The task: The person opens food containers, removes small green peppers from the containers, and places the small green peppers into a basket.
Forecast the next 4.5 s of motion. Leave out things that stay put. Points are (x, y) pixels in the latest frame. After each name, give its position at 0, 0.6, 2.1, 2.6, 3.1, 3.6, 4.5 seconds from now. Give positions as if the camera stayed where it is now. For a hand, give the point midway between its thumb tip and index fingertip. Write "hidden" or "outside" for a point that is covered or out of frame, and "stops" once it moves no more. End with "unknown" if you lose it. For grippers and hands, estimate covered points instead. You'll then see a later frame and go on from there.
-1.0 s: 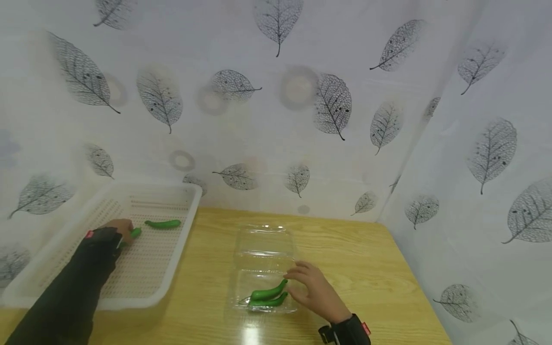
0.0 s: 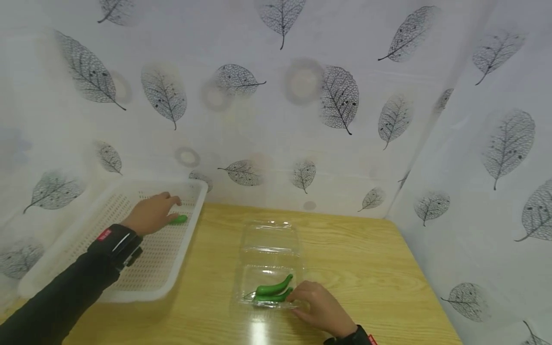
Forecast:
small green pepper: (275, 287) (275, 287) (278, 287) (278, 286) (278, 280) (274, 264) (209, 213)
left hand: (178, 213) (264, 267) (276, 291) (276, 288) (275, 284) (271, 267) (208, 217)

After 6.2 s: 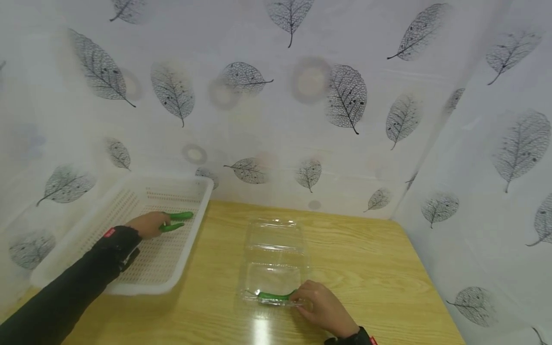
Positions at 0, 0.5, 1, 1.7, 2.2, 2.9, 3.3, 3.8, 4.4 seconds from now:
small green pepper: (166, 228) (165, 235) (164, 239) (163, 243) hidden hidden (159, 243) stops
left hand: (163, 233) (161, 238) (158, 243) (158, 245) unknown

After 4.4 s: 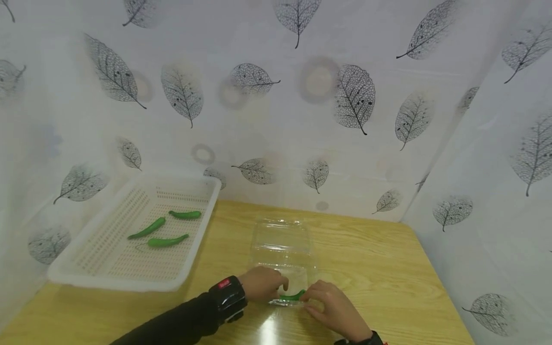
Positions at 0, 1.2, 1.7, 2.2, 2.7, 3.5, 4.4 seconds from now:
small green pepper: (289, 297) (288, 287) (288, 286) (289, 282) (290, 259) (213, 190) (168, 199)
left hand: (282, 297) (283, 291) (283, 292) (284, 287) (281, 261) (208, 196) (163, 203)

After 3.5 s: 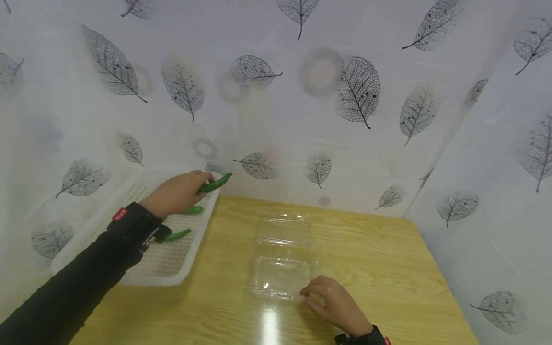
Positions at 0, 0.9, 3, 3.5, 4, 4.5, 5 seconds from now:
small green pepper: (214, 185) (169, 192) (181, 222) stops
left hand: (209, 190) (165, 197) (174, 223) (175, 224) (175, 226) (175, 220) (172, 210)

